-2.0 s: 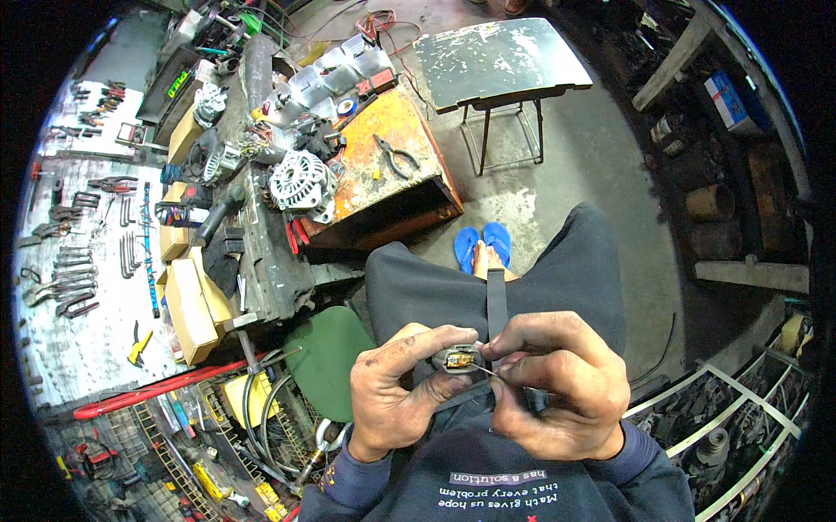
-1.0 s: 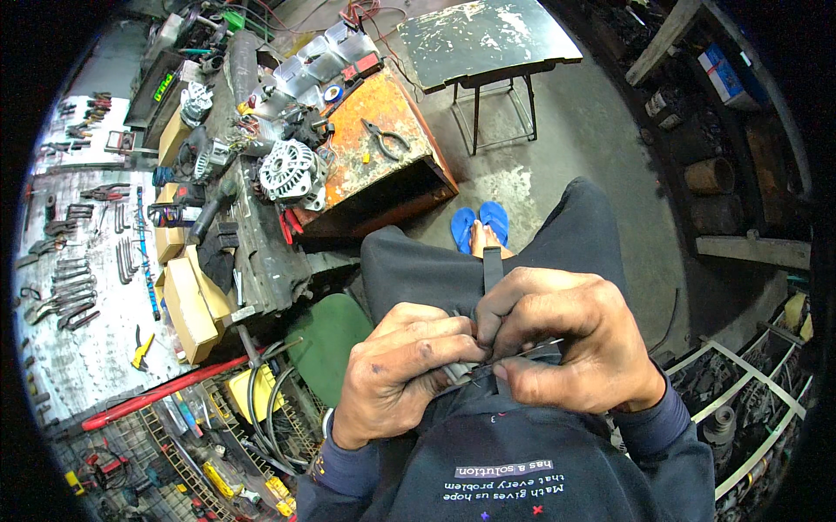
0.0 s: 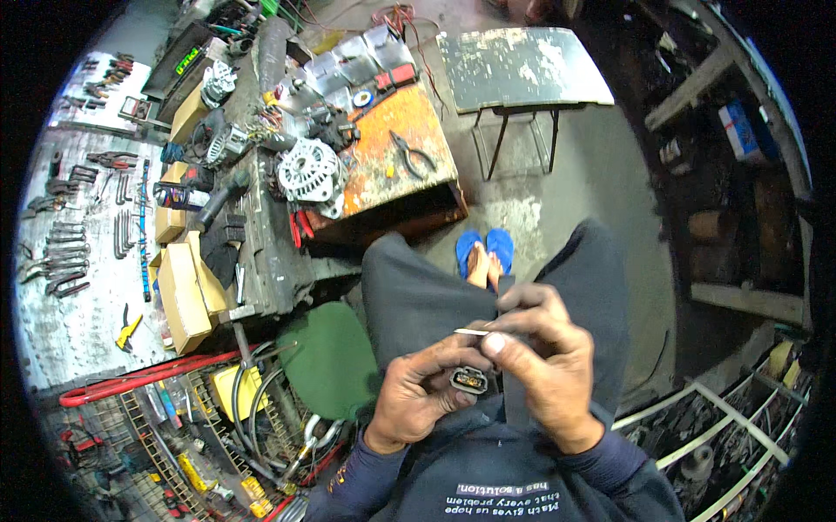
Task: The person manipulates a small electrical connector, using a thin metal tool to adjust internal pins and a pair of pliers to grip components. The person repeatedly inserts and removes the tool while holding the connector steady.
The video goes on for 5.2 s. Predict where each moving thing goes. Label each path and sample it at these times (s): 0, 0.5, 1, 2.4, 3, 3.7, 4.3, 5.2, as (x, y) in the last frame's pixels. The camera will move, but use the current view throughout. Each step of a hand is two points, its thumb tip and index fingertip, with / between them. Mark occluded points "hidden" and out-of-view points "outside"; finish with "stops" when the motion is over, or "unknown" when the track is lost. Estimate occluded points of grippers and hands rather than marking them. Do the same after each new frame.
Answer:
small gray electrical connector: (469, 380) (421, 294) (383, 266) (412, 332) (424, 359) (424, 356) (409, 365) (420, 362)
thin metal pick tool: (477, 333) (399, 265) hidden hidden hidden hidden hidden hidden
needle-nose pliers with black handles: (409, 153) (409, 153) (409, 153) (499, 335) (509, 366) (511, 367) (516, 359) (508, 373)
left hand: (475, 401)/(482, 359) (424, 307)/(430, 287) (384, 274)/(393, 261) (426, 344)/(415, 305) (444, 375)/(432, 333) (440, 371)/(429, 329) (448, 371)/(441, 353) (468, 373)/(440, 338)
right hand: (486, 345)/(487, 331) (413, 263)/(406, 261) (406, 211)/(397, 213) (558, 358)/(553, 327) (569, 396)/(570, 366) (563, 387)/(568, 373) (562, 379)/(562, 352) (572, 397)/(575, 368)

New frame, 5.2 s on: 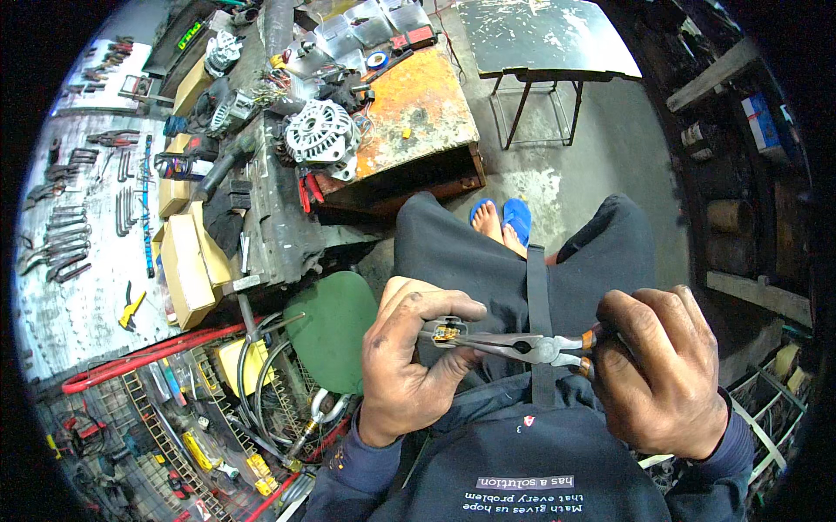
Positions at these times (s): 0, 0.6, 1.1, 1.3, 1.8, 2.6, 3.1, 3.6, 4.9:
small gray electrical connector: (447, 334) (442, 332) (441, 324) (445, 328) (437, 350) (432, 348) (428, 342) (424, 347) (417, 335)
needle-nose pliers with black handles: (543, 348) (535, 349) (534, 347) (540, 344) (540, 358) (536, 353) (542, 349) (524, 350) (511, 362)
left hand: (501, 348)/(470, 306) (482, 330)/(463, 301) (494, 330)/(461, 284) (498, 352)/(467, 293) (459, 348)/(466, 303) (430, 353)/(460, 297) (462, 341)/(439, 296) (429, 350)/(451, 298) (449, 327)/(435, 287)
right hand: (611, 379)/(618, 346) (606, 380)/(610, 346) (591, 384)/(601, 358) (589, 380)/(606, 357) (594, 398)/(612, 375) (577, 384)/(610, 380) (594, 385)/(616, 376) (571, 385)/(601, 376) (566, 394)/(592, 387)

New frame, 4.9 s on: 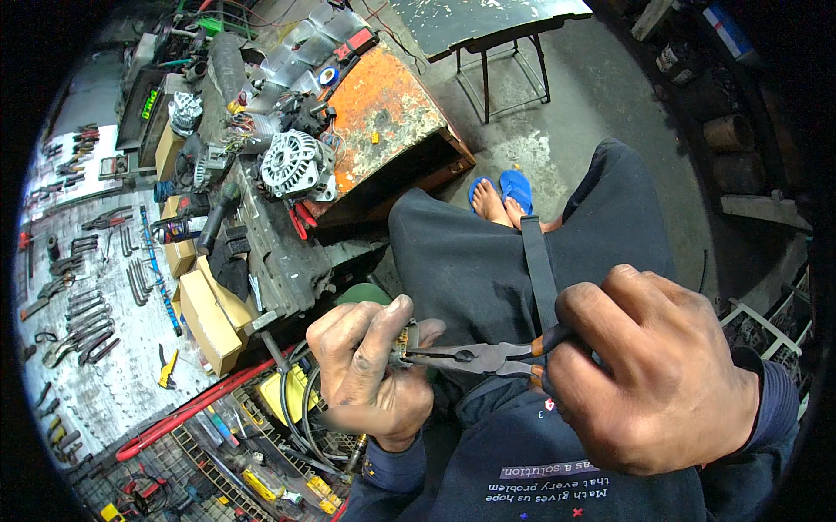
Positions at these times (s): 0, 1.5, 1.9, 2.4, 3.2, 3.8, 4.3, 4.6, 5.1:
small gray electrical connector: (404, 343) (381, 300) (458, 189) (487, 179) (508, 356) (500, 318) (511, 345) (515, 362) (504, 377)
thin metal pick tool: hidden hidden hidden hidden (578, 328) (580, 314) (586, 320) (560, 381) (537, 386)
needle-nose pliers with black handles: (490, 359) (386, 105) (393, 115) stops
left hand: (439, 327)/(404, 295) (374, 281)/(373, 275) (450, 184)/(454, 183) (502, 178)/(487, 169) (534, 371)/(509, 329) (469, 297)/(498, 289) (530, 354)/(508, 315) (537, 381)/(517, 337) (526, 396)/(511, 348)
right hand: (565, 379)/(590, 369) (402, 132)/(402, 116) (521, 173)/(523, 167) (514, 161)/(516, 157) (615, 322)/(626, 307) (605, 307)/(586, 309) (592, 341)/(593, 354) (559, 401)/(568, 379) (546, 407)/(549, 385)

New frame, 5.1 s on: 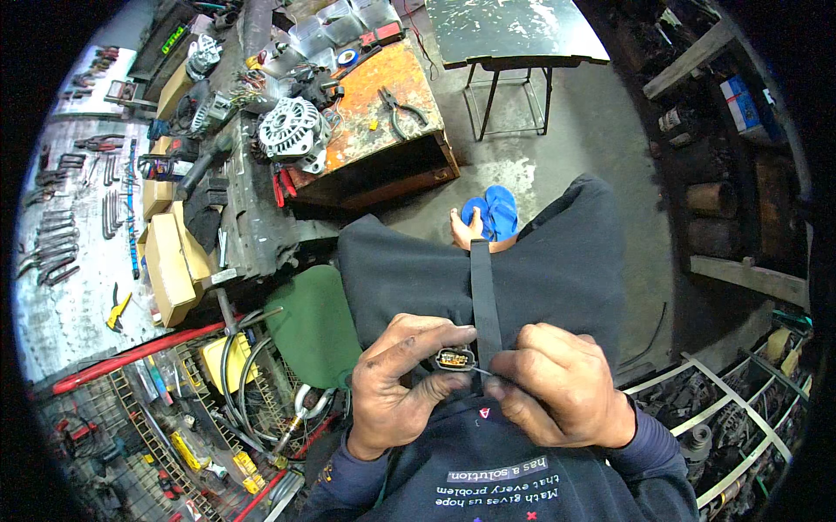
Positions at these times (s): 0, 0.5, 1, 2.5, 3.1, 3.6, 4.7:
small gray electrical connector: (453, 359) (463, 361) (470, 357) (456, 359) (465, 368) (473, 371) (470, 378)
left hand: (473, 382)/(464, 331) (480, 386)/(472, 332) (479, 376)/(481, 330) (470, 385)/(468, 335) (484, 399)/(483, 340) (483, 403)/(486, 346) (482, 399)/(492, 354)
right hand: (491, 395)/(497, 371) (497, 392)/(500, 373) (499, 400)/(505, 377) (506, 395)/(515, 371) (505, 404)/(502, 370) (501, 409)/(500, 373) (511, 398)/(512, 371)

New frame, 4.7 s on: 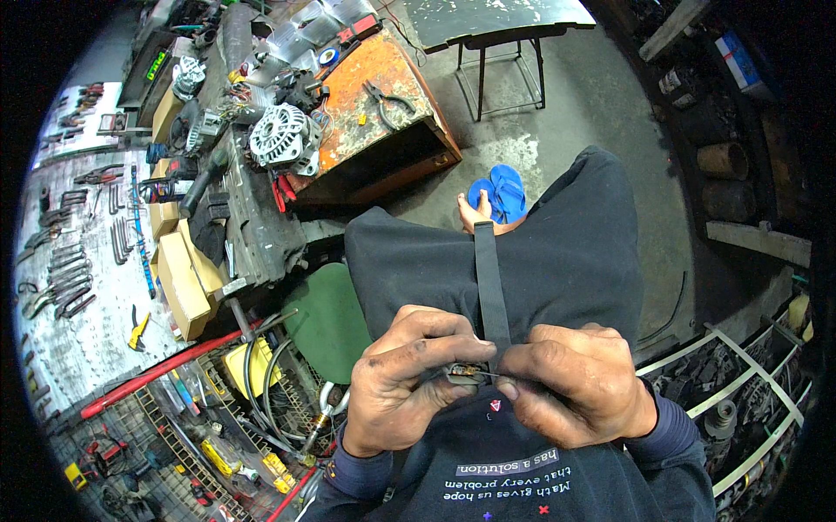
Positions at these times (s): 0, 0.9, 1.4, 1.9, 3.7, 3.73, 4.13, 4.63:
small gray electrical connector: (465, 373) (471, 379) (460, 379) (463, 380) (462, 385) (465, 385) (463, 382) (465, 391)
thin metal pick tool: (490, 375) (502, 382) (488, 393) (483, 393) (484, 389) (483, 391) (482, 378) hidden
left hand: (481, 394)/(486, 348) (476, 389)/(483, 350) (470, 411)/(480, 349) (470, 417)/(481, 349) (457, 411)/(479, 354) (457, 410)/(479, 351) (441, 402)/(466, 346) (452, 400)/(471, 354)
right hand: (507, 393)/(503, 366) (518, 397)/(519, 382) (509, 422)/(506, 389) (504, 423)/(495, 393) (506, 405)/(504, 382) (504, 403)/(501, 381) (501, 393)/(510, 370) (507, 393)/(507, 372)

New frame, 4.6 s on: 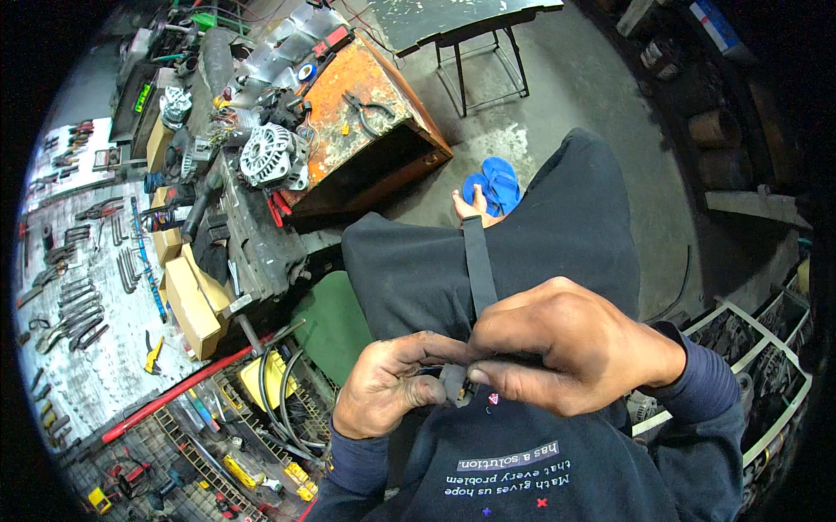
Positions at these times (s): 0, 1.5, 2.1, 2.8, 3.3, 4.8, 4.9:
small gray electrical connector: (456, 385) (456, 373) (452, 362) stops
thin metal pick tool: hidden hidden (479, 355) (467, 373) hidden (461, 363) (461, 364)
left hand: (439, 394)/(461, 348) (428, 382)/(466, 338) (427, 374)/(465, 336) (428, 375)/(465, 334) (433, 377)/(461, 332) (420, 370)/(463, 334) (418, 370)/(464, 335)
right hand: (488, 385)/(487, 363) (500, 377)/(485, 357) (505, 365)/(507, 348) (489, 406)/(486, 370) (485, 403)/(479, 376) (480, 376)/(478, 363) (478, 376)/(477, 363)

